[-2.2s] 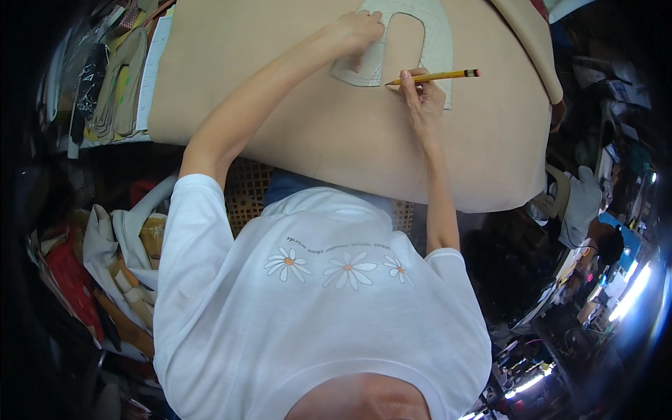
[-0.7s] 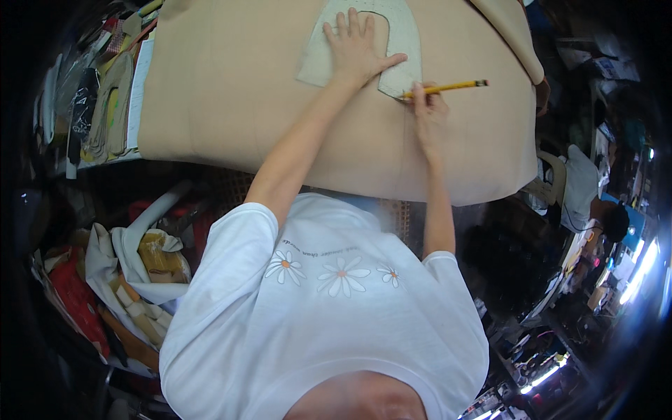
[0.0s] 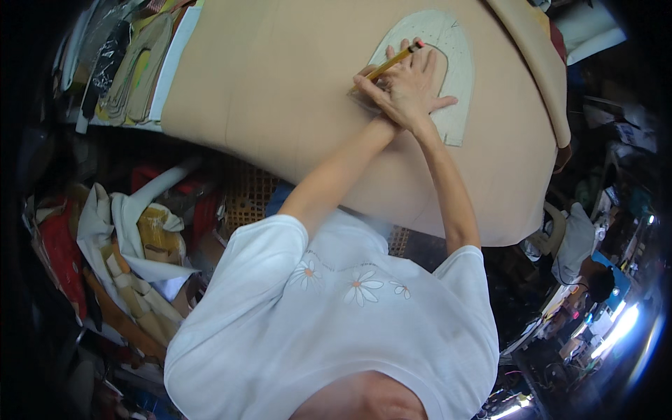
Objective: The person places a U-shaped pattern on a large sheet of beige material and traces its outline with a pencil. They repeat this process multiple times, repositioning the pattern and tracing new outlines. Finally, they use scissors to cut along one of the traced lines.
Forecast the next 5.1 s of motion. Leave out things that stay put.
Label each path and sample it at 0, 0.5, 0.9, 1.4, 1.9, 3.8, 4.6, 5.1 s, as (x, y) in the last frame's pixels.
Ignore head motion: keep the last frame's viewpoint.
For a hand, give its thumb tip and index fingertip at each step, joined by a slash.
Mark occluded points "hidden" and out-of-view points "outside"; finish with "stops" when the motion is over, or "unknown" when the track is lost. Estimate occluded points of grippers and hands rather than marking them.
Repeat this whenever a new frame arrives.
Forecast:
yellow pencil: (388, 65) (462, 11) (489, 152) (504, 207) (516, 181) (537, 149) (507, 36) (533, 68)
U-shaped pattern, grey on one side and red on the other: (430, 31) (431, 32) (435, 38) (471, 64) (471, 165) (491, 145) (481, 146) (491, 147)
left hand: (454, 103)/(432, 49) (453, 102)/(430, 49) (447, 96)/(425, 44) (423, 33)/(424, 10) (438, 110)/(459, 89) (465, 106)/(474, 88) (470, 135)/(480, 96) (464, 135)/(475, 91)
right hand: (356, 81)/(370, 71) (454, 8)/(457, 14) (473, 144)/(471, 145) (509, 187)/(506, 176) (523, 167)/(520, 161) (537, 126)/(537, 122) (484, 28)/(480, 34) (515, 56)/(510, 60)

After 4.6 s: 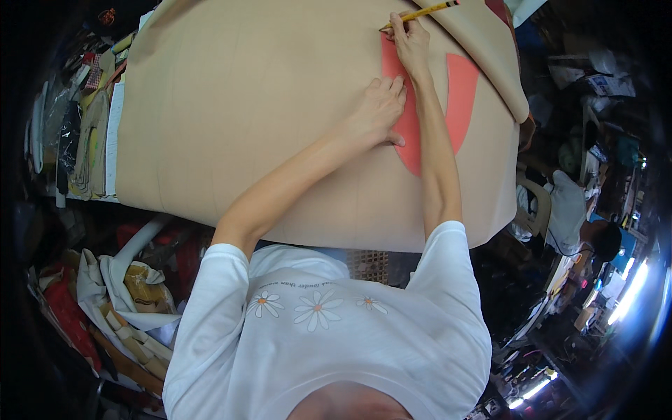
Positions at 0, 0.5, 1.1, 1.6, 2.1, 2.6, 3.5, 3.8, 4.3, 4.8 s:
yellow pencil: (420, 14) (463, 41) (483, 113) (485, 55) (511, 71) (470, 156) (463, 149) (422, 91) (461, 40) (475, 128)
U-shaped pattern, grey on one side and red on the other: (414, 149) (427, 147) (425, 145) (425, 155) (426, 153) (423, 153) (428, 133) (426, 151) (429, 149) (419, 135)
left hand: (398, 140)/(400, 94) (393, 142)/(395, 89) (392, 140)/(395, 86) (401, 138)/(448, 117) (394, 139)/(445, 122) (397, 135)/(448, 122) (428, 191)/(436, 159) (430, 197)/(429, 161) (429, 173)/(438, 143) (411, 99)/(403, 81)
right hand: (389, 14)/(390, 22) (437, 33)/(435, 40) (457, 106)/(455, 110) (464, 43)/(458, 48) (492, 63)/(485, 66) (456, 149)/(458, 153) (431, 140)/(426, 140) (395, 103)/(394, 108) (435, 38)/(432, 40) (465, 105)/(464, 100)

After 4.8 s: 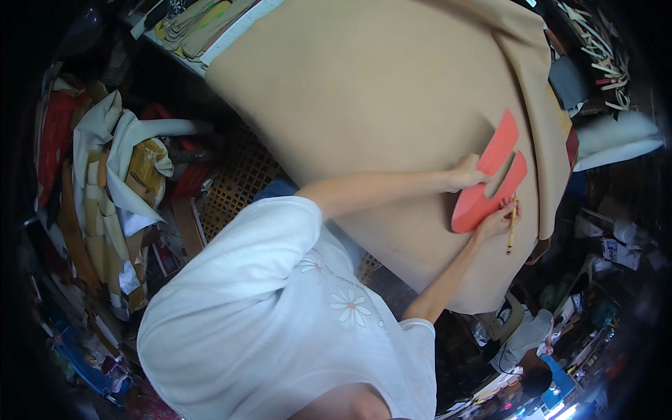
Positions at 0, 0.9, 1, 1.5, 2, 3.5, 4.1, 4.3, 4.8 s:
yellow pencil: (512, 224) (498, 186) (496, 186) (412, 170) (374, 156) (436, 103) (480, 172) (513, 240) (512, 238)
U-shaped pattern, grey on one side and red on the other: (475, 206) (250, 121) (246, 120) (245, 82) (335, 59) (272, 106) (284, 98) (309, 116) (272, 60)
left hand: (490, 178)/(489, 162) (215, 100)/(208, 93) (209, 100)/(206, 95) (210, 88)/(225, 82) (273, 59)/(288, 53) (249, 73)/(256, 73) (263, 65)/(272, 64) (287, 58)/(291, 57) (270, 22)/(269, 20)
right hand: (516, 204)/(515, 201) (491, 163)/(485, 161) (490, 162)/(485, 160) (398, 141)/(402, 136) (359, 135)/(362, 130) (419, 87)/(413, 91) (468, 148)/(460, 152) (512, 213)/(505, 213) (508, 219)/(509, 216)

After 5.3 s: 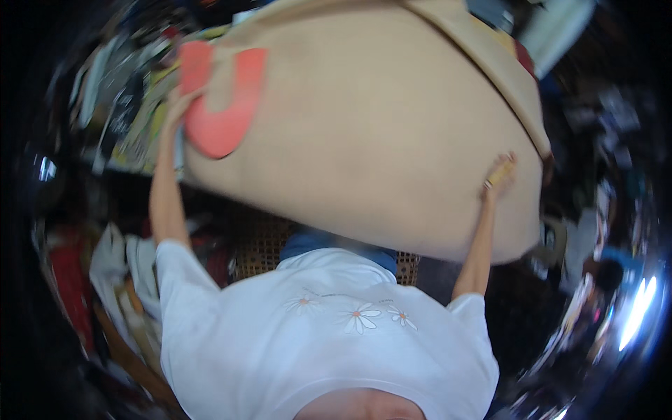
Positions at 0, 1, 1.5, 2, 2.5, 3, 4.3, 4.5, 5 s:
yellow pencil: (500, 173) (491, 106) (504, 163) (480, 212) (482, 211) (482, 213) (505, 226) (501, 203) (440, 151)
U-shaped pattern, grey on one side and red on the other: (218, 130) (186, 28) (449, 119) (459, 124) (462, 122) (461, 129) (465, 128) (460, 124) (464, 122)
large beige leather sheet: (362, 126) (358, 146) (353, 154) (341, 156) stops
left hand: (200, 89)/(198, 83) (197, 39)/(200, 24) (408, 150)/(424, 156) (394, 192)/(400, 174) (398, 191)/(403, 172) (394, 187)/(401, 174) (423, 190)/(429, 166) (471, 195)/(478, 170) (470, 201)/(476, 173)
right hand: (505, 159)/(509, 152) (493, 90)/(504, 82) (495, 146)/(504, 142) (476, 196)/(486, 194) (477, 193)/(488, 191) (479, 195)/(488, 192) (503, 200)/(503, 194) (490, 181)/(485, 176) (419, 160)/(422, 160)

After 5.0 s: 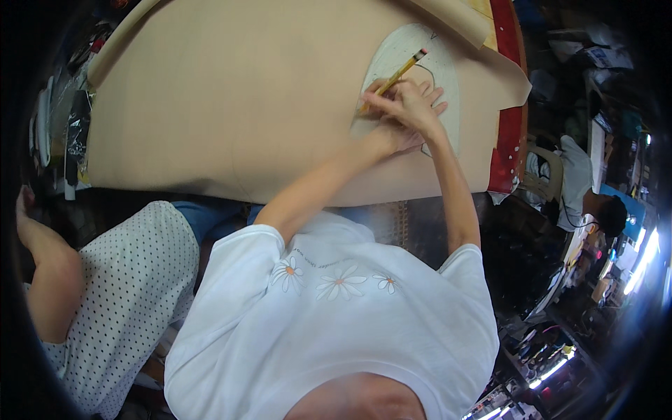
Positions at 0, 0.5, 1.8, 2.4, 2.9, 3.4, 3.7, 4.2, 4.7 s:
yellow pencil: (394, 81) (389, 100) (449, 166) (439, 139) (427, 50) (468, 140) (468, 145) (506, 139) (415, 108)
U-shaped pattern, grey on one side and red on the other: (420, 44) (418, 47) (425, 54) (419, 51) (412, 41) (419, 50) (414, 44) (385, 43) (210, 64)
left hand: (441, 134)/(445, 101) (437, 136)/(447, 105) (402, 104)/(413, 66) (366, 121)/(385, 75) (363, 124)/(383, 77) (363, 121)/(384, 75) (362, 118)/(381, 77) (380, 120)/(366, 85) (234, 137)/(204, 116)
right hand: (367, 95)/(375, 95) (362, 111)/(375, 109) (425, 151)/(423, 144) (406, 133)/(405, 139) (407, 60)/(413, 63) (444, 125)/(439, 133) (445, 140)/(441, 145) (491, 122)/(489, 112) (386, 93)/(380, 95)

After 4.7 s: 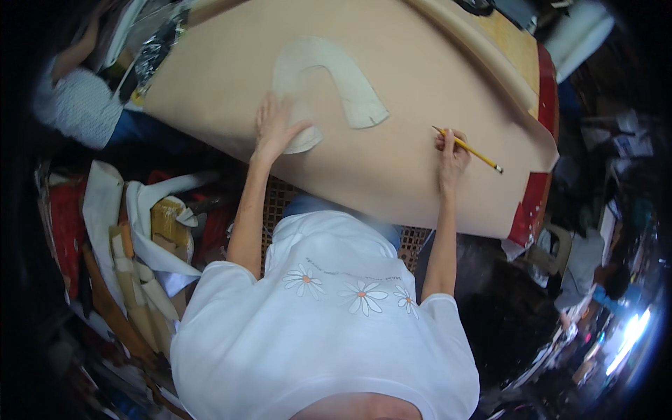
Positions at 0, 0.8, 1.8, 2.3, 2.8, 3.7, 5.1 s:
yellow pencil: (468, 149) (480, 132) (517, 198) (519, 209) (519, 225) (579, 157) (335, 104)
U-shaped pattern, grey on one side and red on the other: (315, 52) (313, 64) (317, 63) (369, 62) (406, 41) (497, 58) (203, 46)
large beige leather sheet: (362, 107) (362, 107) (360, 103) (364, 95) (399, 84) (414, 80) (352, 57)
left hand: (309, 123)/(289, 94) (294, 139)/(278, 102) (282, 115)/(272, 90) (330, 18)/(328, 2) outside (488, 1)/outside (257, 17)/(248, 8)
right hand: (450, 131)/(443, 132) (460, 115)/(454, 119) (511, 187)/(522, 200) (519, 188)/(524, 203) (526, 199)/(528, 216) (576, 160)/(578, 164) (321, 87)/(321, 81)

